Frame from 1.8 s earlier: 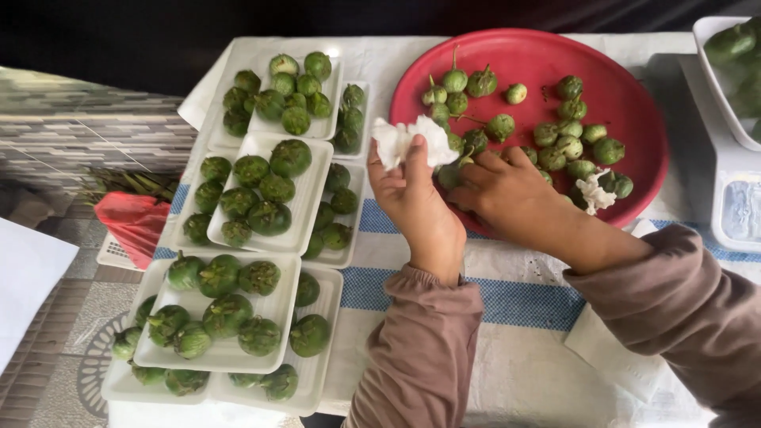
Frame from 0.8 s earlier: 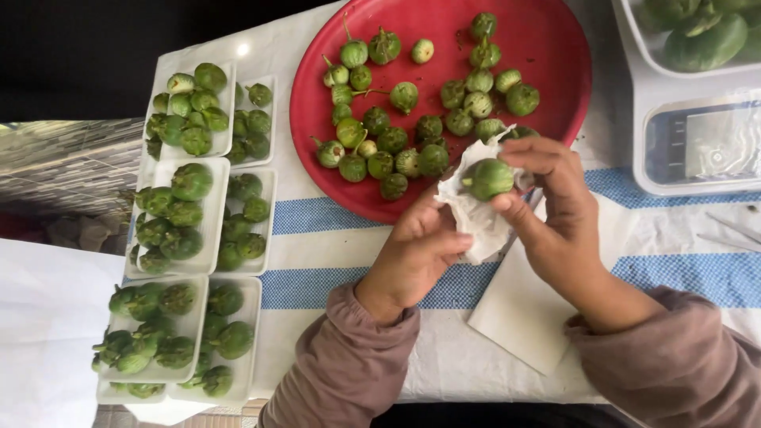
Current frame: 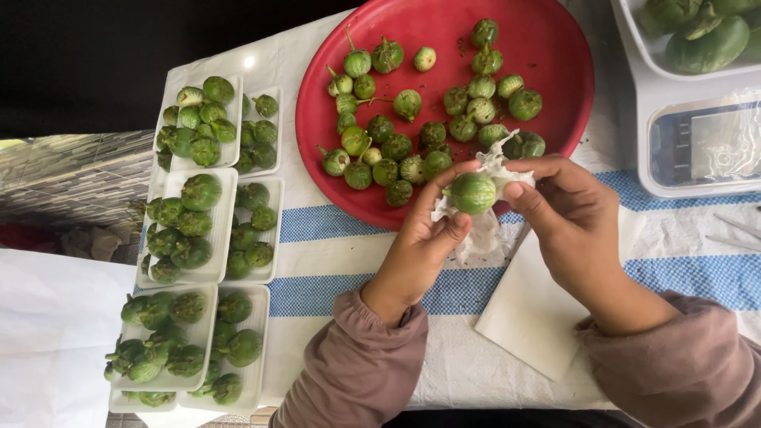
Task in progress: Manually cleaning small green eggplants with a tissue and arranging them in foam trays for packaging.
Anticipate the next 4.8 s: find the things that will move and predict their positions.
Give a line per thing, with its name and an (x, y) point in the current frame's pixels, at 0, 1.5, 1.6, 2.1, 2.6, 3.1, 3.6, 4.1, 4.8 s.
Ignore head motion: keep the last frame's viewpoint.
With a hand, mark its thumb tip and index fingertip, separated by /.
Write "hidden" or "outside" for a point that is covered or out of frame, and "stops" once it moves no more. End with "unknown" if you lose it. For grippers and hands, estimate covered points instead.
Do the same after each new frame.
crumpled white tissue: (485, 212) (513, 213) (512, 212) (503, 205) (491, 188) (490, 191) (498, 177) (500, 174) (514, 170)
small round green eggplant: (473, 193) (484, 207) (483, 207) (484, 204) (480, 206) (479, 204) (491, 203) (482, 188) (489, 200)
left hand: (470, 213)/(472, 164) (481, 229)/(487, 169) (479, 226)/(488, 170) (485, 223)/(481, 169) (465, 217)/(467, 170) (485, 225)/(459, 185) (483, 225)/(461, 165) (471, 212)/(466, 171) (494, 227)/(474, 171)
right hand: (508, 189)/(506, 171) (504, 215)/(508, 196) (506, 216)/(504, 199) (498, 212)/(502, 188) (504, 209)/(487, 164) (500, 212)/(506, 182) (521, 190)/(514, 178) (515, 191)/(512, 161) (529, 174)/(516, 166)

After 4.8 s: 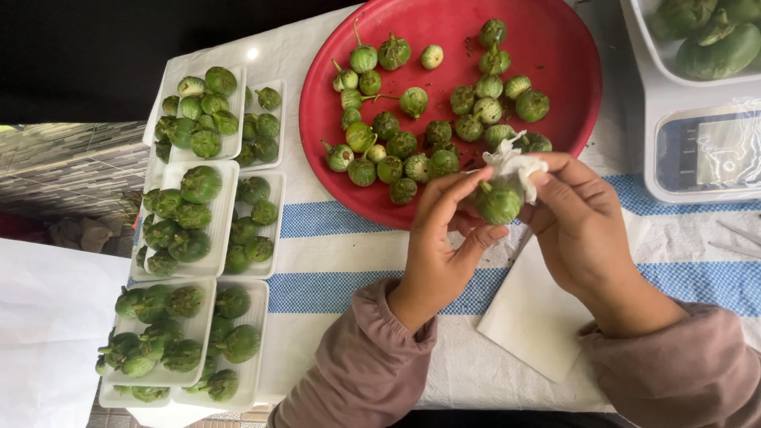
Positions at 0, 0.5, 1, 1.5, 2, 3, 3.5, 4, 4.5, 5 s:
crumpled white tissue: (523, 171) (499, 195) (515, 188) (494, 178) (504, 173) (504, 182) (500, 174) (491, 195) (491, 193) (496, 178)
small round green eggplant: (498, 200) (480, 206) (497, 212) (480, 192) (490, 200) (476, 189) (475, 187) (472, 184) stops
left hand: (503, 227)/(484, 171) (497, 218)/(476, 183) (501, 227)/(493, 200) (485, 214)/(464, 169) (490, 217)/(481, 179) (473, 210)/(459, 168) (478, 209)/(472, 165) (472, 204)/(467, 162) (473, 205)/(465, 163) (459, 197)/(457, 153)
right hand: (538, 175)/(525, 167) (499, 215)/(501, 199) (523, 197)/(525, 186) (514, 202)/(510, 181) (513, 195)/(515, 185) (510, 201)/(501, 176) (508, 195)/(502, 174) (506, 201)/(486, 196) (508, 199)/(487, 195) (506, 196)/(495, 172)

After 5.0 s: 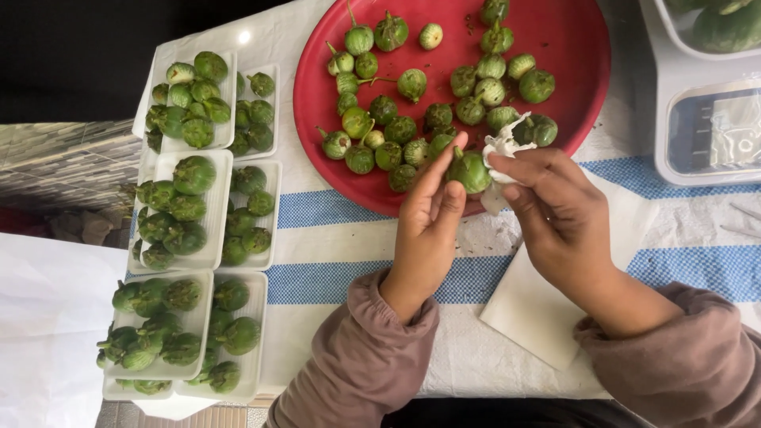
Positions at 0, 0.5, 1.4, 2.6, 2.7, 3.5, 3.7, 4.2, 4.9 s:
crumpled white tissue: (499, 166) (525, 162) (491, 339) (512, 300) (519, 291) (515, 177) (498, 188) (518, 165) (507, 177)
small round green eggplant: (468, 171) (475, 177) (445, 164) (463, 161) (459, 160) (482, 179) (477, 179) (492, 180) (481, 183)
left hand: (460, 187)/(458, 141) (480, 196)/(470, 150) (459, 176)/(442, 139) (464, 177)/(458, 139) (465, 173)/(452, 138) (500, 199)/(482, 157) (498, 199)/(480, 154) (493, 197)/(478, 157) (497, 209)/(459, 147)
right hand: (510, 186)/(498, 160) (527, 166)/(523, 150) (433, 300)/(437, 325) (471, 256)/(470, 261) (476, 242)/(476, 248) (518, 193)/(511, 149) (507, 206)/(501, 161) (524, 180)/(511, 155) (514, 179)/(512, 170)

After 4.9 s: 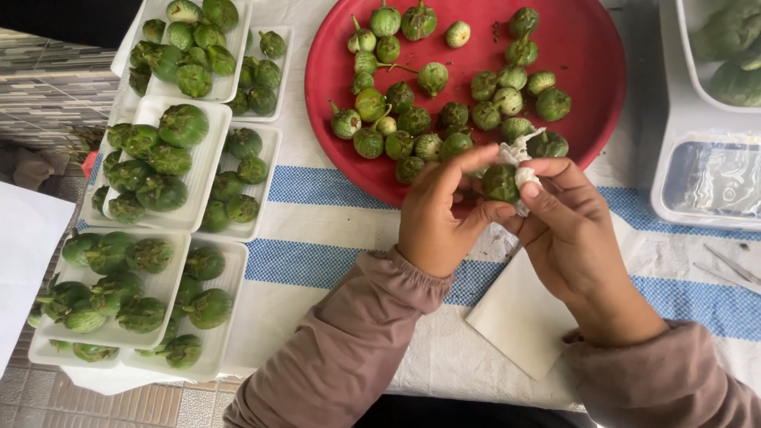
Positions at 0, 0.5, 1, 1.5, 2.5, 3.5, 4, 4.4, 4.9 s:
crumpled white tissue: (524, 181) (544, 160) (538, 163) (480, 151) (497, 106) (587, 164) (549, 184) (524, 181) (561, 179)
small round green eggplant: (501, 182) (520, 165) (515, 166) hidden hidden (548, 169) (522, 187) (505, 179) (527, 185)
left hand: (516, 209)/(487, 142) (600, 346)/(592, 334) (566, 333)/(604, 304) (523, 296)/(580, 194) (488, 250)/(544, 180) (507, 197)/(516, 171) (519, 213)/(512, 167) (514, 201)/(502, 160) (531, 216)/(519, 167)
right hand: (531, 184)/(531, 175) (547, 166)/(547, 158) (528, 165)/(535, 158) (485, 180)/(473, 170) (489, 126)/(487, 114) (567, 175)/(575, 154) (542, 200)/(552, 178) (524, 199)/(526, 189) (558, 190)/(564, 175)

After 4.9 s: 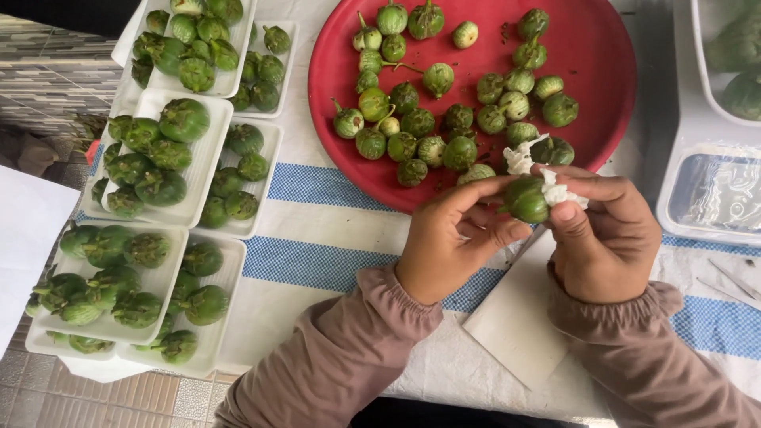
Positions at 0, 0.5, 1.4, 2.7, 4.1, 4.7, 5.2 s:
crumpled white tissue: (561, 194) (520, 201) (535, 195) (552, 184) (547, 190) (545, 189) (542, 195)
small round green eggplant: (527, 199) (504, 188) (508, 194) (528, 207) (525, 210) (519, 209) (519, 218)
left hand: (529, 231)/(519, 180) (503, 215)/(494, 186) (517, 220)/(504, 174) (530, 231)/(526, 173) (534, 235)/(514, 180) (521, 223)/(524, 182) (518, 226)/(521, 193)
right hand: (558, 205)/(565, 190) (513, 221)/(511, 212) (531, 210)/(531, 206) (557, 196)/(556, 189) (550, 201)/(550, 196) (549, 200)/(550, 194) (541, 200)/(540, 194)

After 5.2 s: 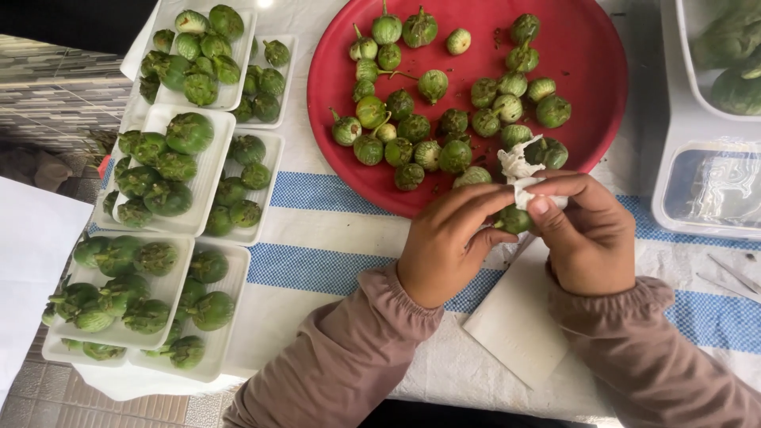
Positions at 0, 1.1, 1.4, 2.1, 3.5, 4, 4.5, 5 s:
crumpled white tissue: (534, 194) (532, 218) (527, 214) hidden hidden hidden (599, 226) (557, 254)
small round green eggplant: (512, 216) (519, 218) (515, 217) (501, 194) hidden hidden hidden hidden
small round green eggplant: (433, 84) (433, 84) (433, 84) (433, 84) (433, 84) (428, 85) (536, 163) (492, 189)
left hand: (512, 224)/(512, 192) (528, 236)/(507, 200) (520, 228)/(505, 199) (501, 206)/(503, 172) (551, 321)/(542, 287) (533, 285)/(523, 264) (500, 223)/(459, 133) (503, 216)/(493, 161)
right hand: (533, 199)/(533, 193) (539, 193)/(520, 193) (531, 193)/(512, 198) (506, 225)/(517, 181) (646, 34)/(644, 19) (467, 93)/(413, 74) (543, 180)/(532, 125) (539, 219)/(518, 183)

